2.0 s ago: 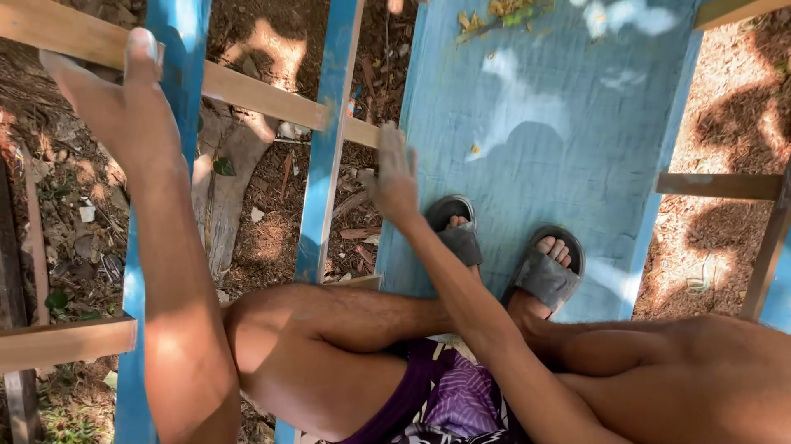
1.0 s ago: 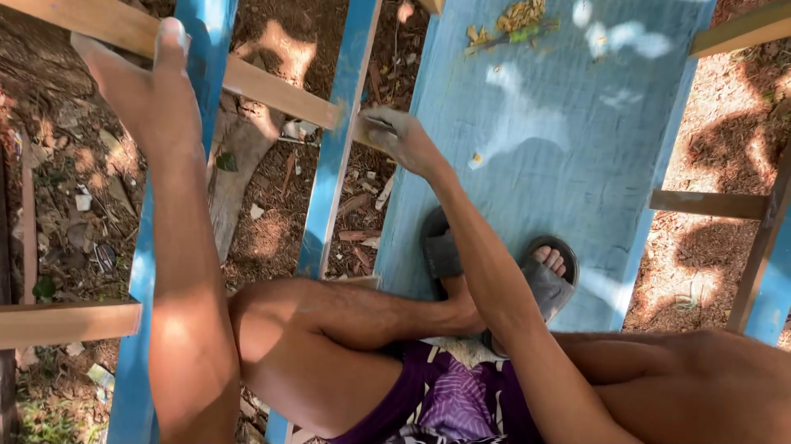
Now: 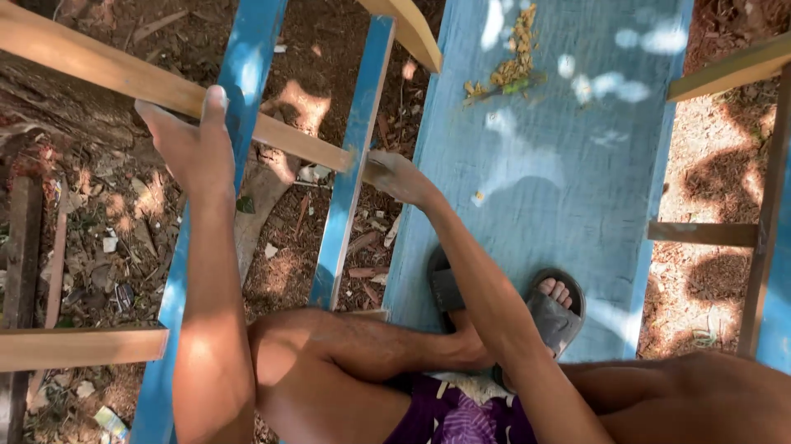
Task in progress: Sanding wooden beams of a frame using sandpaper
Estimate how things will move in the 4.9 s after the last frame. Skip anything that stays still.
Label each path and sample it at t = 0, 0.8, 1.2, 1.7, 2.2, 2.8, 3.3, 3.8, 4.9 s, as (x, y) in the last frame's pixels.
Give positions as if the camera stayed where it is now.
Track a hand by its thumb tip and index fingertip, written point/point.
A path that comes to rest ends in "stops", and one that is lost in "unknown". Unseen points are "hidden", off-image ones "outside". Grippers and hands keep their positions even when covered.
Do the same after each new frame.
small folded piece of sandpaper: (377, 166) (388, 169) (394, 175) (378, 169) (388, 172) (388, 171) (400, 183) (412, 189) (389, 184)
left hand: (215, 88)/(132, 99) (212, 91)/(141, 93) (215, 86)/(143, 96) (214, 87)/(144, 98) (212, 86)/(141, 99) (210, 84)/(135, 97) (218, 85)/(142, 95) (196, 87)/(120, 95) (206, 86)/(121, 97)
right hand: (367, 175)/(353, 169) (376, 180)/(378, 152) (397, 191)/(386, 172) (376, 189)/(367, 155) (389, 194)/(388, 169) (371, 188)/(381, 166) (387, 193)/(390, 172) (398, 184)/(397, 176) (372, 181)/(388, 181)

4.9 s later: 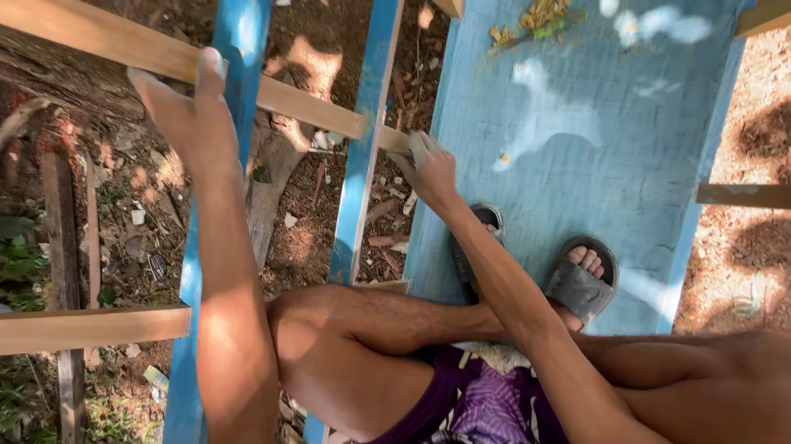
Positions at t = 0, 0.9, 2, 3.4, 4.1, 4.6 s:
small folded piece of sandpaper: (409, 153) (401, 156) (393, 147) (421, 154) (424, 152) (429, 133)
left hand: (211, 53)/(127, 68) (215, 56)/(150, 44) (213, 53)/(130, 65) (211, 54)/(131, 58) (211, 51)/(128, 56) (220, 50)/(135, 73)
right hand: (391, 150)/(408, 150) (384, 150)/(400, 147) (381, 149)/(382, 134) (413, 162)/(429, 157) (415, 161)/(431, 153) (419, 135)/(419, 133)

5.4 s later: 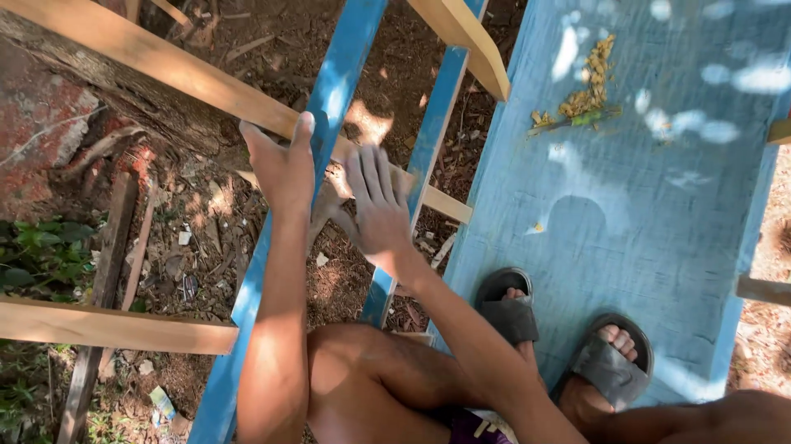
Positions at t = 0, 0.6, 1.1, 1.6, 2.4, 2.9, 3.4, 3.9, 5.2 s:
small folded piece of sandpaper: hidden hidden hidden hidden (360, 173) (350, 154) (347, 148) (353, 152) (345, 168)
right hand: (324, 210)/(353, 154) (318, 205)/(343, 141) (330, 199)/(345, 131) (331, 214)/(340, 157) (347, 175)/(346, 154) (336, 154)/(359, 117) (334, 149)/(355, 115) (334, 151)/(349, 133) (343, 149)/(345, 160)

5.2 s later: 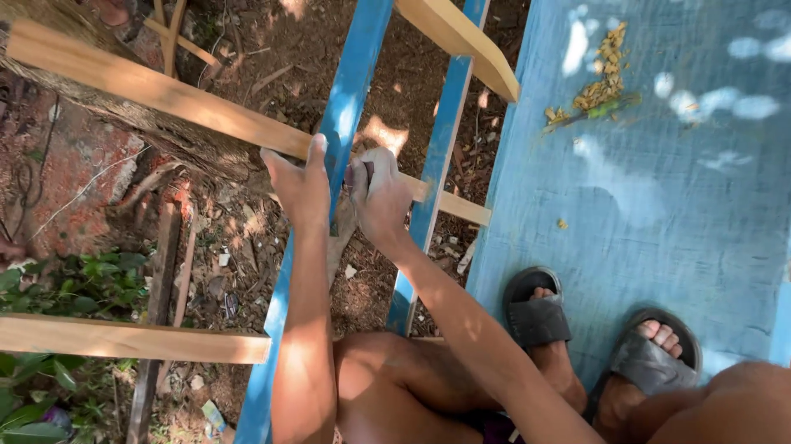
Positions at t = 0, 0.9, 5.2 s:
left hand: (314, 135)/(261, 151) (321, 138)/(266, 155) (426, 176)/(393, 181)

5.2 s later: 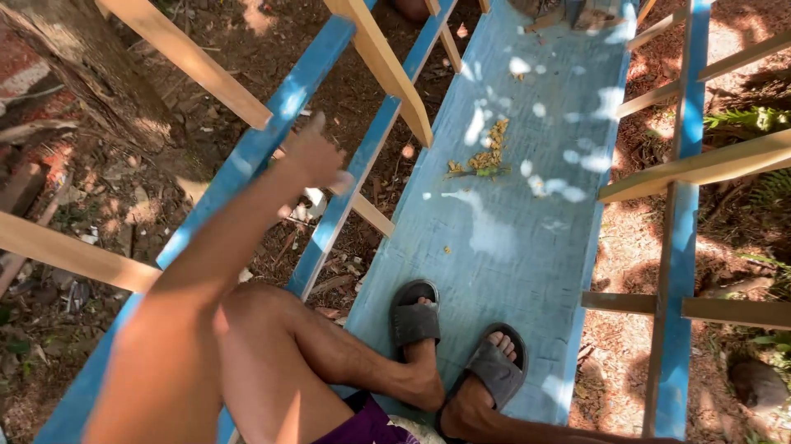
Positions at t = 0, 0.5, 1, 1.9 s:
left hand: (348, 180)/(319, 179) (360, 202)/(332, 194) (358, 191)/(320, 185) (321, 177)/(309, 184)

